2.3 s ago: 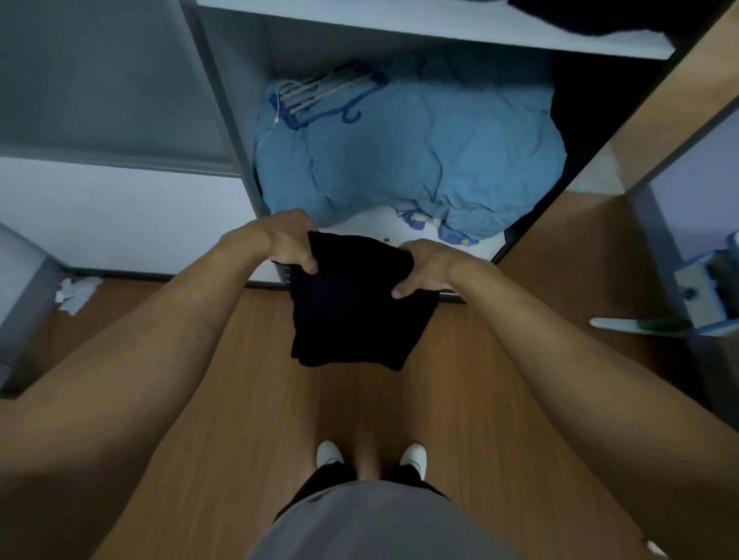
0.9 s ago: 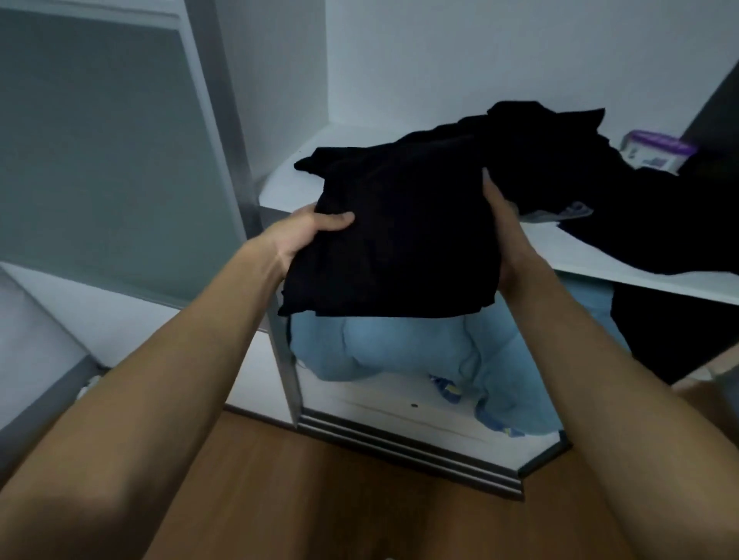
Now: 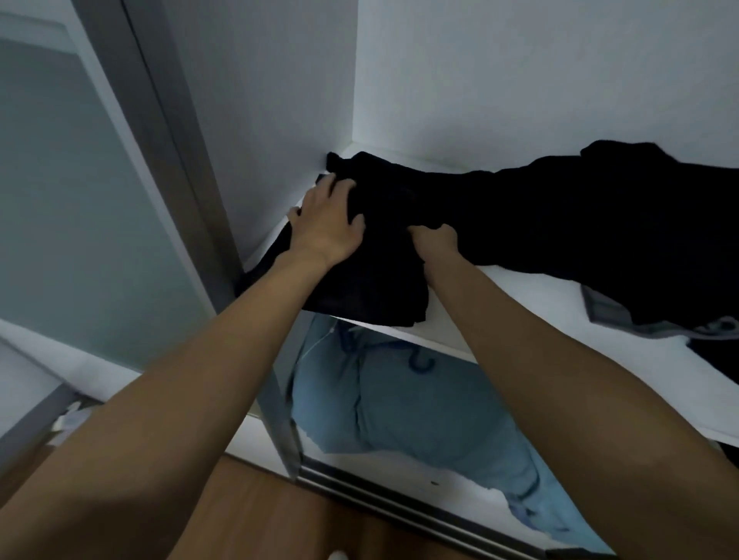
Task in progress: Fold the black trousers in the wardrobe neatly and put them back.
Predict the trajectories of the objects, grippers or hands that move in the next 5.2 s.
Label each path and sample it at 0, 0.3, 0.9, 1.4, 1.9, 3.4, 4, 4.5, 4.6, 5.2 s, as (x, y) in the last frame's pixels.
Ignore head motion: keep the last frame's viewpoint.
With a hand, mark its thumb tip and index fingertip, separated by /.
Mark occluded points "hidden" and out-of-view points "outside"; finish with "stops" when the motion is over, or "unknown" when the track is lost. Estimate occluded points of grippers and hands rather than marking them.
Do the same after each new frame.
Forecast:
folded black trousers: (364, 266) (354, 247) (352, 226) stops
black trousers with grey-lined waistband: (600, 219) (600, 219) (531, 161) (600, 274) (559, 278) outside outside outside outside outside
left hand: (359, 215)/(350, 184) (381, 226)/(370, 204) (452, 164)/(440, 175) (623, 237)/(633, 237) (683, 241)/(609, 240) outside outside outside unknown
right hand: (406, 234)/(409, 230) (410, 215)/(413, 221) (640, 108)/(634, 111) (738, 284)/(726, 304) (686, 342)/(684, 348) outside unknown

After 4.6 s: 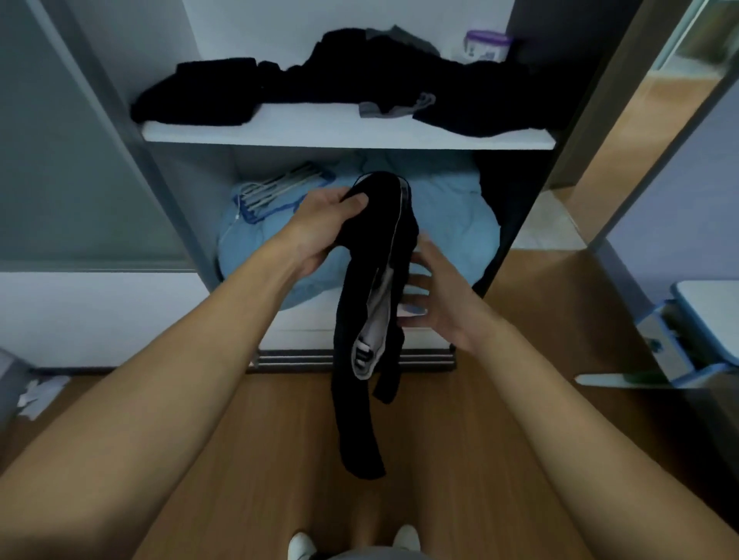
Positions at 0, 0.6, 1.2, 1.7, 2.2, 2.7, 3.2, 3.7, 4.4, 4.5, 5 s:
black trousers with grey-lined waistband: (372, 283) (307, 305) (373, 330) (342, 304) (301, 305) (347, 279) (364, 298) (353, 303) (363, 306) (361, 309) (367, 310)
left hand: (362, 201)/(376, 207) (226, 225)/(210, 247) (333, 263)/(334, 256) (325, 236)/(334, 231) (297, 211)/(301, 231) (310, 262)/(300, 226) (332, 226)/(339, 229) (317, 276)/(326, 270) (317, 262)/(324, 263) (318, 241)/(329, 255) (312, 252)/(324, 251)
right hand: (411, 239)/(394, 256) (357, 244)/(372, 266) (347, 239)/(382, 249) (377, 262)/(382, 267) (309, 311)/(331, 298) (375, 192)/(366, 199) (406, 207)/(405, 206) (408, 223)/(394, 232) (425, 250)/(405, 247) (408, 272)/(399, 263) (417, 257)/(407, 254)

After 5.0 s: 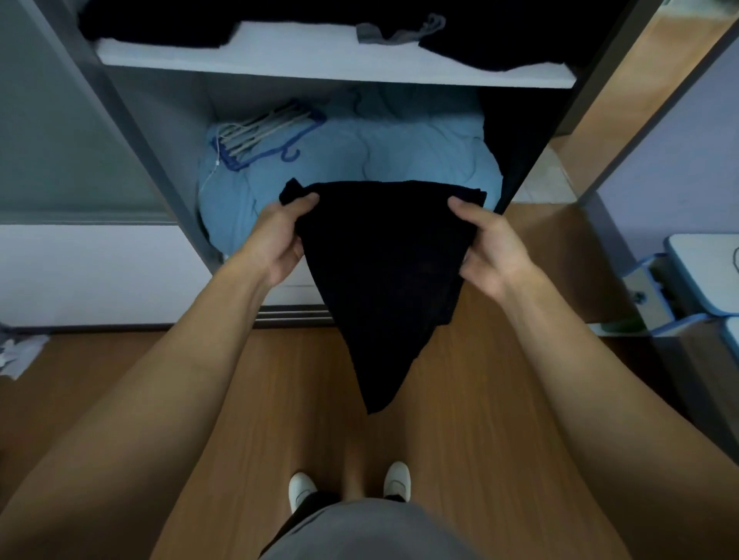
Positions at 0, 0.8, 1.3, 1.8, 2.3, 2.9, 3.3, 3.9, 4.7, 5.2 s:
black trousers with grey-lined waistband: (381, 266) (354, 279) (353, 280) (367, 299) (367, 287) (373, 270) (379, 263) (400, 268) (376, 274) (358, 262)
left hand: (319, 201)/(330, 200) (318, 214)/(328, 210) (286, 202)/(311, 207) (317, 237)/(333, 238) (332, 245)/(336, 238) (335, 300)/(345, 284) (332, 266)/(345, 266) (341, 252)/(350, 262) (339, 193)/(339, 190) (334, 217)/(310, 187)
right hand: (440, 208)/(426, 204) (408, 233)/(400, 234) (394, 227)/(399, 193) (430, 233)/(411, 222) (424, 232)/(408, 216) (425, 201)/(414, 179) (440, 195)/(419, 186) (453, 191)/(431, 180) (424, 214)/(423, 182) (397, 210)/(415, 210)

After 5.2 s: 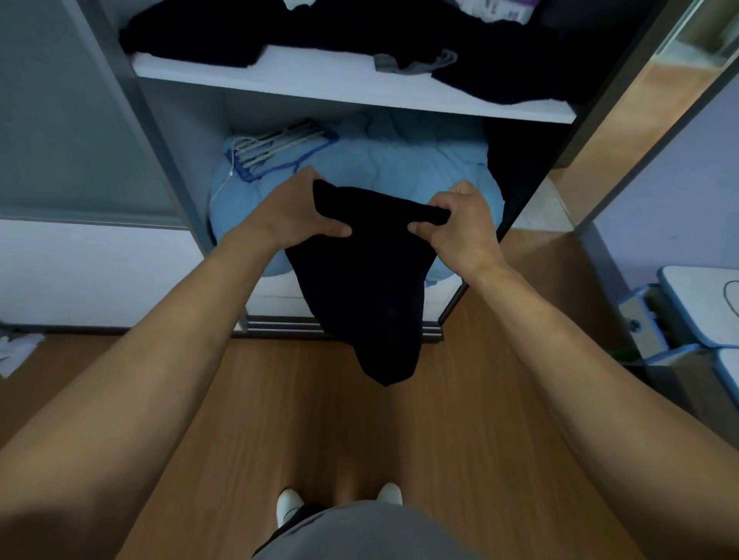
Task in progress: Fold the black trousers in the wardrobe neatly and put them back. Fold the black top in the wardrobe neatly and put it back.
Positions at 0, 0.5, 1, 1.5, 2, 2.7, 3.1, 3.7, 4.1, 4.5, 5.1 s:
black trousers with grey-lined waistband: (369, 271) (377, 271) (383, 265) (394, 322) (343, 301) (309, 316) (291, 299) (243, 88) outside (203, 23) (191, 20)
left hand: (350, 228)/(329, 200) (340, 216)/(331, 197) (371, 177)/(376, 184) (364, 269)/(368, 267) (327, 237)/(330, 232) (240, 262)/(256, 270) (245, 286)/(255, 252) (182, 41)/(180, 22) outside outside outside
right hand: (409, 225)/(427, 225) (408, 202)/(442, 207) (425, 258)/(426, 245) (427, 232)/(412, 238) (382, 281)/(382, 270) (331, 260)/(335, 260) (291, 240)/(307, 230) (277, 44)/(271, 21) outside (253, 44)/(242, 31) (296, 10)/outside

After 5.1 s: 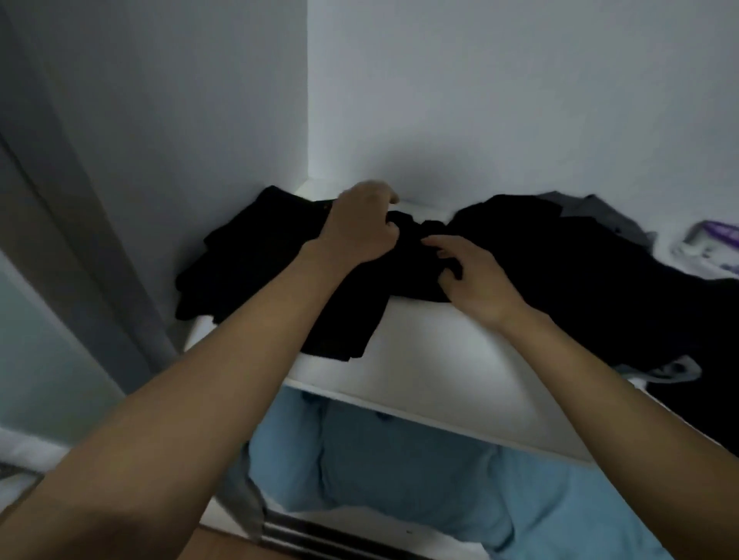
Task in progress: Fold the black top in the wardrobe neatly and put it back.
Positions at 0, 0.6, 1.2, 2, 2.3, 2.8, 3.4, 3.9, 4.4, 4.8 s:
black top: (554, 266) (529, 253) (693, 308) (657, 529) outside outside outside outside outside outside
left hand: (389, 225)/(393, 197) (467, 281)/(467, 263) (546, 288)/(546, 273) (515, 523)/(502, 489) outside outside outside outside outside outside
right hand: (443, 276)/(425, 240) (591, 248)/(580, 252) outside outside/(646, 559) outside outside outside outside outside outside

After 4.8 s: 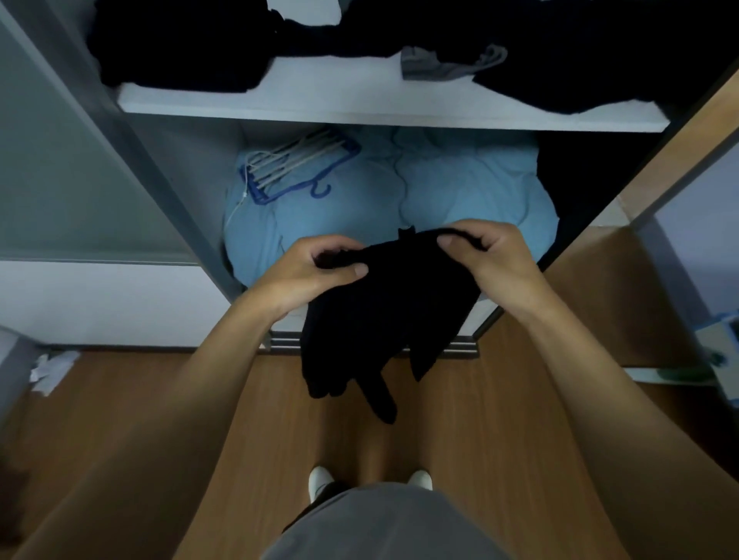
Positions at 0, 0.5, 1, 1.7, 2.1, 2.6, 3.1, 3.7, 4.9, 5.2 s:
black top: (387, 306) (396, 343) (381, 338) (369, 371) (369, 349) (366, 339) (353, 340) (377, 359) (370, 352) (370, 353)
left hand: (365, 270)/(370, 255) (383, 229)/(391, 246) (392, 254)/(409, 264) (343, 271)/(348, 273) (304, 305)/(319, 304) (339, 271)/(334, 282) (306, 271)/(288, 279) (320, 347)/(309, 347) (366, 304)/(373, 311) (378, 296)/(376, 305)
right hand: (440, 238)/(427, 237) (449, 234)/(437, 228) (432, 286)/(416, 289) (440, 317)/(438, 316) (429, 310)/(424, 325) (414, 303)/(419, 306) (416, 310)/(427, 327) (459, 297)/(466, 296) (408, 310)/(393, 294) (376, 285)/(374, 268)

